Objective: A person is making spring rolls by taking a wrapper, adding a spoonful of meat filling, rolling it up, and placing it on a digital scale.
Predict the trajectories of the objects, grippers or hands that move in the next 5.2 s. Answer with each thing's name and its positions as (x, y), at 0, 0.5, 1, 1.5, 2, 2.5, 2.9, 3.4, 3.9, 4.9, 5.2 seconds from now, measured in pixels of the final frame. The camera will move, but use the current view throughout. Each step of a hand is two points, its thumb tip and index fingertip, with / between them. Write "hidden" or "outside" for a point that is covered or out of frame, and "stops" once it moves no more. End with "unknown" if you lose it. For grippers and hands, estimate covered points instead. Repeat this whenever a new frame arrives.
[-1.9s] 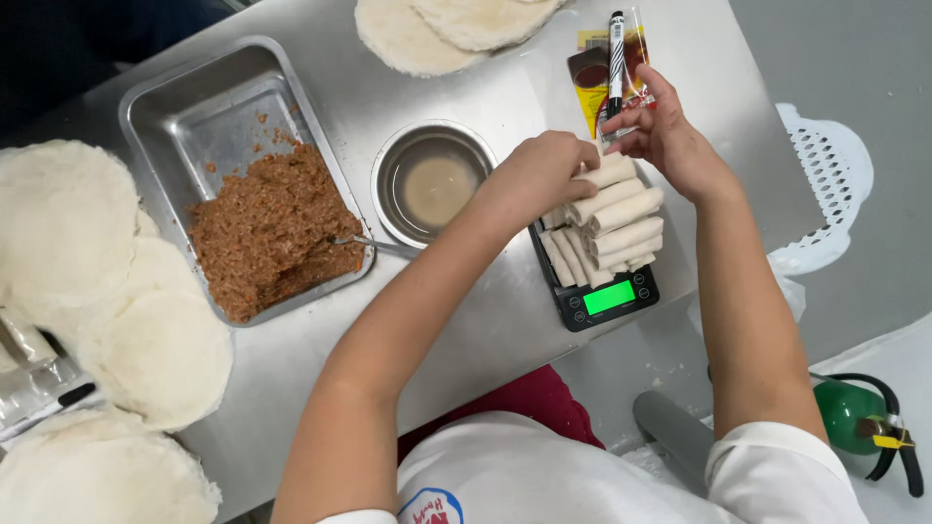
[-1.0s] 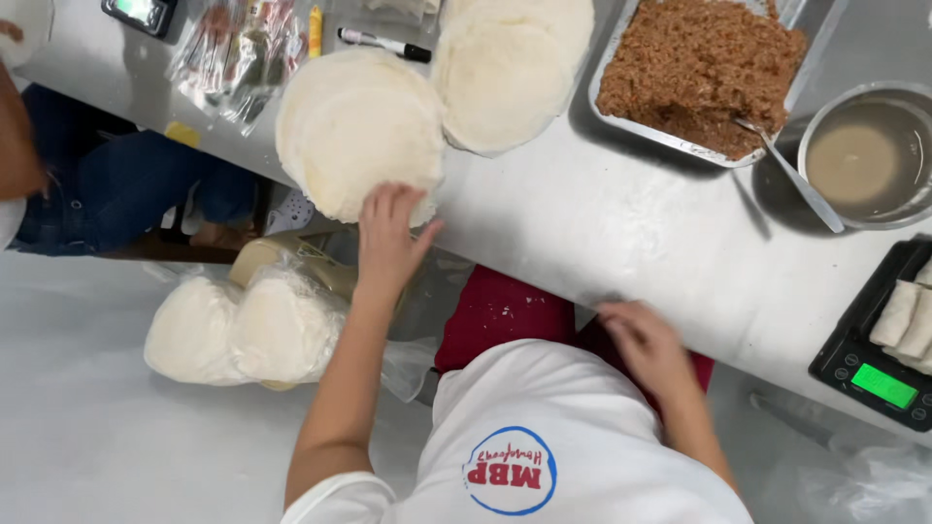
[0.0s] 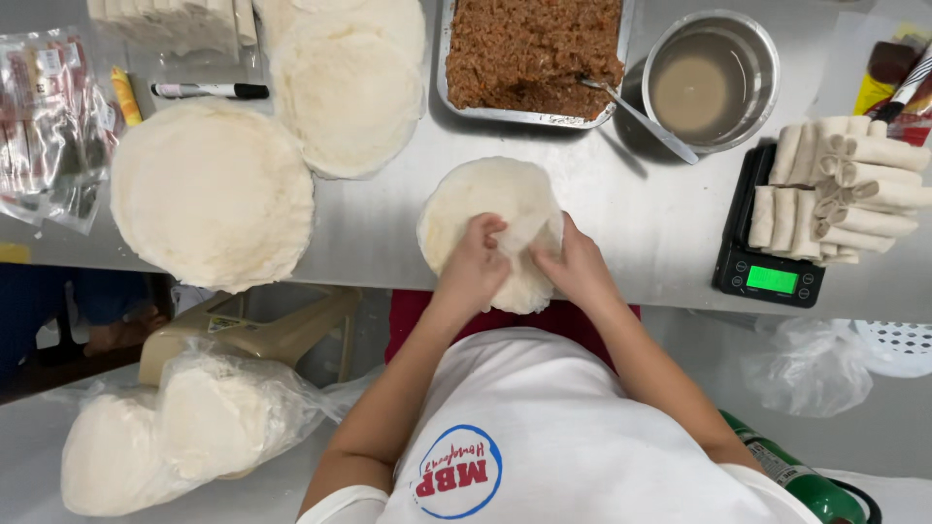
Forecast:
metal fork: (641, 119) (641, 119) (641, 119) (641, 119) (627, 96) (659, 66) (608, 89) (562, 218) (563, 246) (625, 124) (625, 124)
small stack of round wrappers: (488, 230) (491, 239) (511, 247) (385, 191) (287, 172) stops
thin spring roll wrapper: hidden (520, 222) (419, 235) (342, 325) (531, 226) (500, 209) (500, 209) (500, 209) (500, 209) (493, 202) (490, 204)
left hand: (507, 270)/(498, 227) (543, 235)/(515, 217) (371, 202)/(363, 209) (336, 333)/(348, 331) (460, 219)/(476, 217) (448, 178)/(448, 161) (510, 283)/(501, 279) (503, 291)/(496, 281) (505, 294)/(497, 293) (490, 239)/(479, 207) (481, 243)/(477, 221)
right hand: (533, 260)/(548, 222) (541, 231)/(538, 222) (575, 234)/(569, 228) (408, 209)/(402, 170) (662, 127)/(645, 103) (698, 127)/(678, 92) (658, 125)/(634, 106) (603, 251)/(580, 246) (614, 277)/(590, 261) (503, 238)/(498, 210) (509, 243)/(505, 229)

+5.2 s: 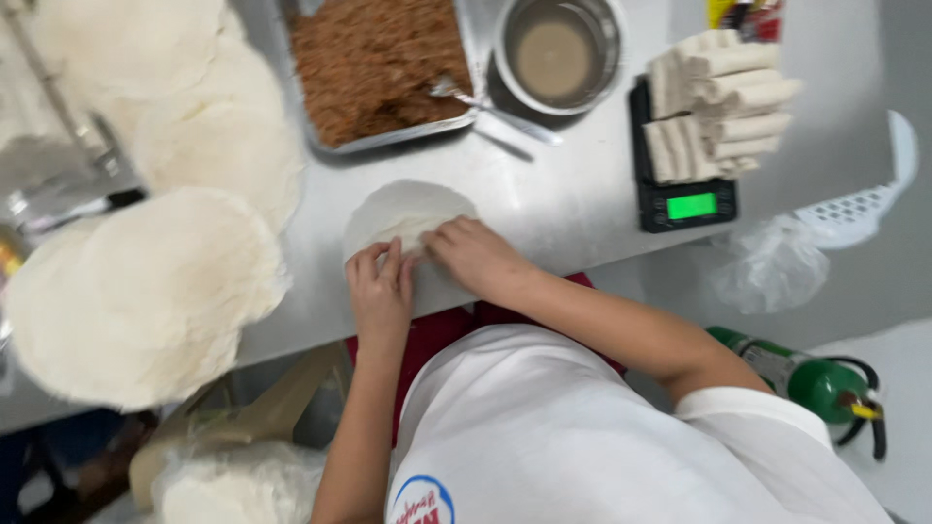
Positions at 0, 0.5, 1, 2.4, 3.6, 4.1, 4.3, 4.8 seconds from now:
thin spring roll wrapper: (411, 226) (422, 231) (423, 228) (427, 233) (445, 252) (448, 240) (449, 229) (463, 289)
left hand: (409, 268)/(397, 249) (431, 288)/(425, 277) (369, 282)/(376, 265) (432, 279)/(439, 261) (452, 288)/(436, 271) (430, 258)/(422, 249) (427, 247)/(429, 240) (445, 290)/(443, 274)
right hand: (435, 261)/(428, 248) (441, 282)/(436, 273) (408, 269)/(391, 260) (574, 149)/(583, 115) (458, 280)/(453, 266) (461, 251)/(457, 237) (476, 233)/(455, 224) (479, 289)/(471, 282)

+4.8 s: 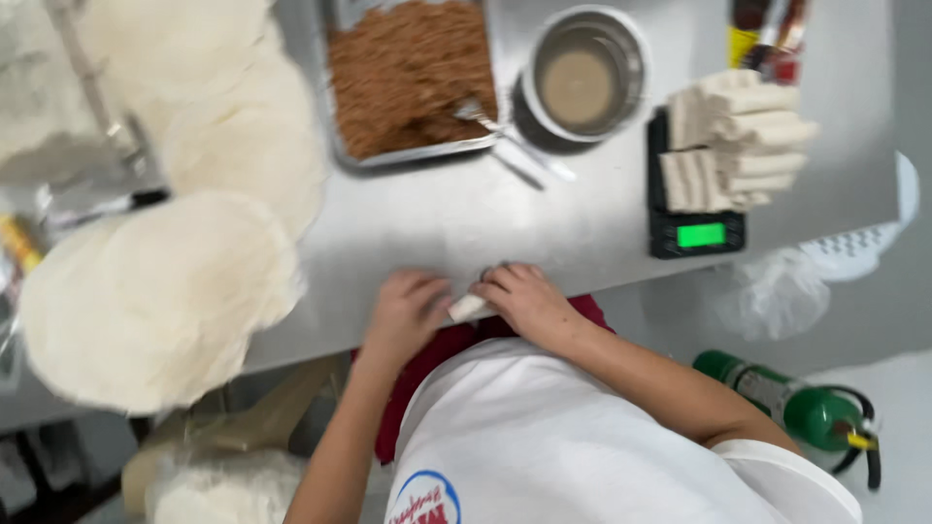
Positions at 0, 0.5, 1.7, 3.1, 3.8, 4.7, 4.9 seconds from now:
small stack of round wrappers: (201, 271) (192, 273) (397, 263) (406, 265) (407, 267) (439, 277) (443, 281)
thin spring roll wrapper: (469, 306) (787, 106) hidden hidden hidden hidden hidden
left hand: (452, 307)/(450, 292) (272, 288)/(270, 289) (463, 323)/(452, 305) (444, 299)/(441, 301) (443, 315)/(441, 276) (414, 258)/(405, 264) (347, 278)/(349, 286)
right hand: (486, 308)/(479, 300) (826, 120)/(800, 101) (469, 309)/(460, 272) (477, 302)/(477, 281) (481, 316)/(472, 265) (462, 250)/(466, 247) (476, 241)/(486, 245)

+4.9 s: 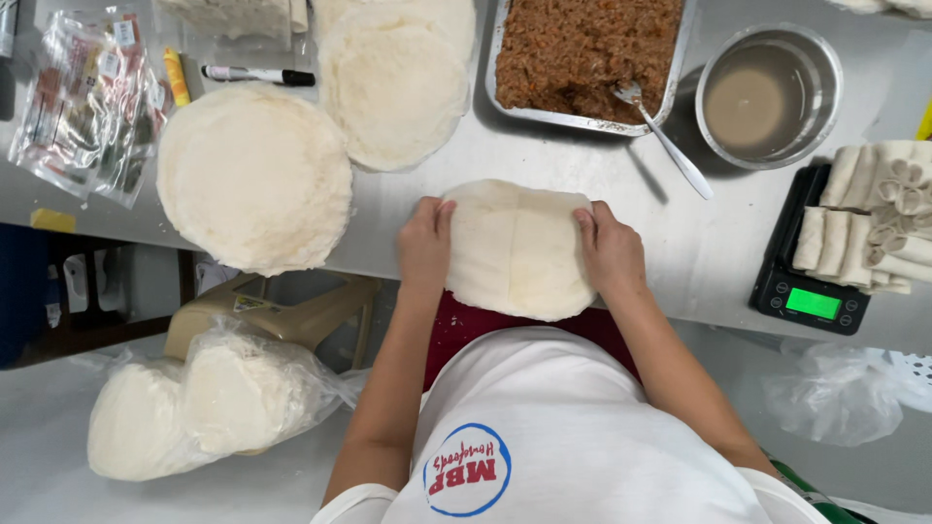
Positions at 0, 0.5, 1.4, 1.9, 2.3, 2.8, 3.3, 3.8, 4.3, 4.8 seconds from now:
metal fork: (663, 140) (663, 140) (685, 96) (629, 115) (574, 232) (565, 220) (686, 132) stops
small stack of round wrappers: (527, 250) (568, 245) (313, 152) stops
thin spring roll wrapper with holes: (469, 250) (398, 262) (553, 217) (535, 200) (535, 200) (535, 200) (537, 203) (530, 207) (543, 207) (545, 201)
left hand: (451, 212)/(446, 221) (336, 251)/(343, 267) (530, 261)/(536, 242) (534, 273)/(529, 271) (531, 290)/(530, 266) (535, 279)/(528, 279) (522, 208)/(532, 190) (509, 258)/(506, 250) (500, 247)/(510, 242) (543, 246)/(565, 231)
right hand: (583, 221)/(588, 229) (604, 226)/(593, 197) (742, 161)/(719, 128) (669, 143)/(643, 134) (610, 263)/(585, 246) (607, 254)/(582, 233) (559, 222)/(544, 208) (548, 258)/(548, 248) (514, 249)/(505, 215) (568, 257)/(565, 246)

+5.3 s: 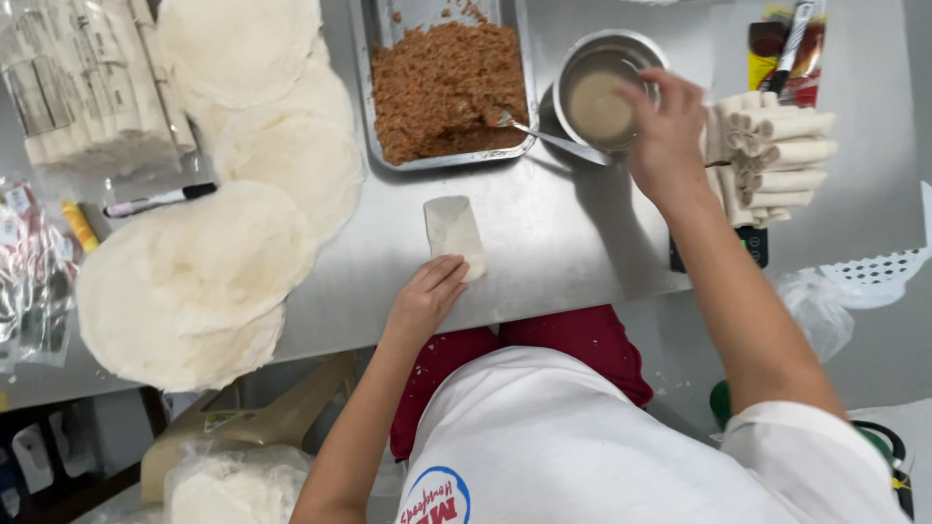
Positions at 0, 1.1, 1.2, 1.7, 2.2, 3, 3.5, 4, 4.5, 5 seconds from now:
thin spring roll wrapper with holes: (454, 239) (473, 274) (475, 277) (471, 268) (470, 250) (631, 260) (776, 156) (761, 153) (761, 153) hidden
left hand: (469, 293)/(468, 274) (489, 320)/(477, 303) (487, 321)/(475, 303) (469, 298)/(460, 289) (453, 256)/(448, 250) (518, 286)/(513, 281) (514, 279)/(513, 276) (512, 281)/(525, 274) (514, 275)/(525, 273) (409, 276)/(407, 268)
right hand: (657, 141)/(620, 98) (490, 328)/(485, 271) (492, 325)/(487, 306) (480, 301)/(476, 288) (491, 255)/(493, 248) (651, 278)/(642, 252) (793, 189)/(813, 155) (829, 75)/(826, 69) (777, 56)/(792, 26) (812, 237)/(754, 233)

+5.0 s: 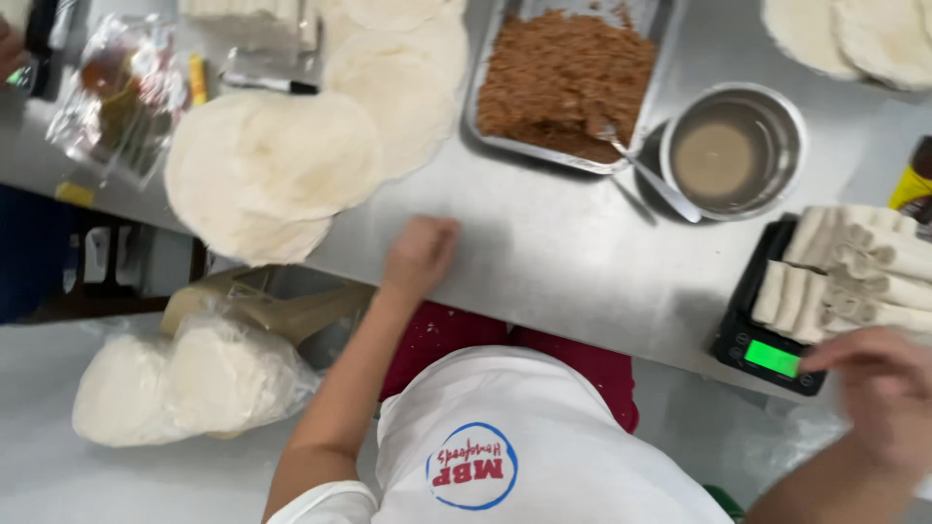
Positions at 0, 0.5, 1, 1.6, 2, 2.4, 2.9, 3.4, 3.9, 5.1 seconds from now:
small stack of round wrappers: (299, 156) (387, 195) (494, 228) (490, 227) (495, 232) (495, 236) (496, 269) (394, 247) (251, 177) (251, 177)
thin round wrapper sheets: hidden hidden hidden hidden hidden hidden (537, 293) (495, 264) (507, 220) (506, 223)
left hand: (451, 243)/(453, 235) (434, 249)/(430, 244) (503, 300)/(510, 291) (515, 301)/(527, 291) (520, 278)/(525, 280) (536, 295)/(524, 259) (507, 266)/(510, 258) (354, 208)/(353, 217) (508, 309)/(499, 270) (530, 286)/(534, 271)
right hand: (884, 382)/(819, 350) (527, 305)/(500, 293) (526, 309)/(533, 288) (525, 306)/(542, 272) (530, 301)/(555, 261) (527, 282)/(556, 260) (556, 281)/(553, 261) (545, 243)/(549, 245) (582, 270)/(570, 256) (536, 287)/(556, 263)

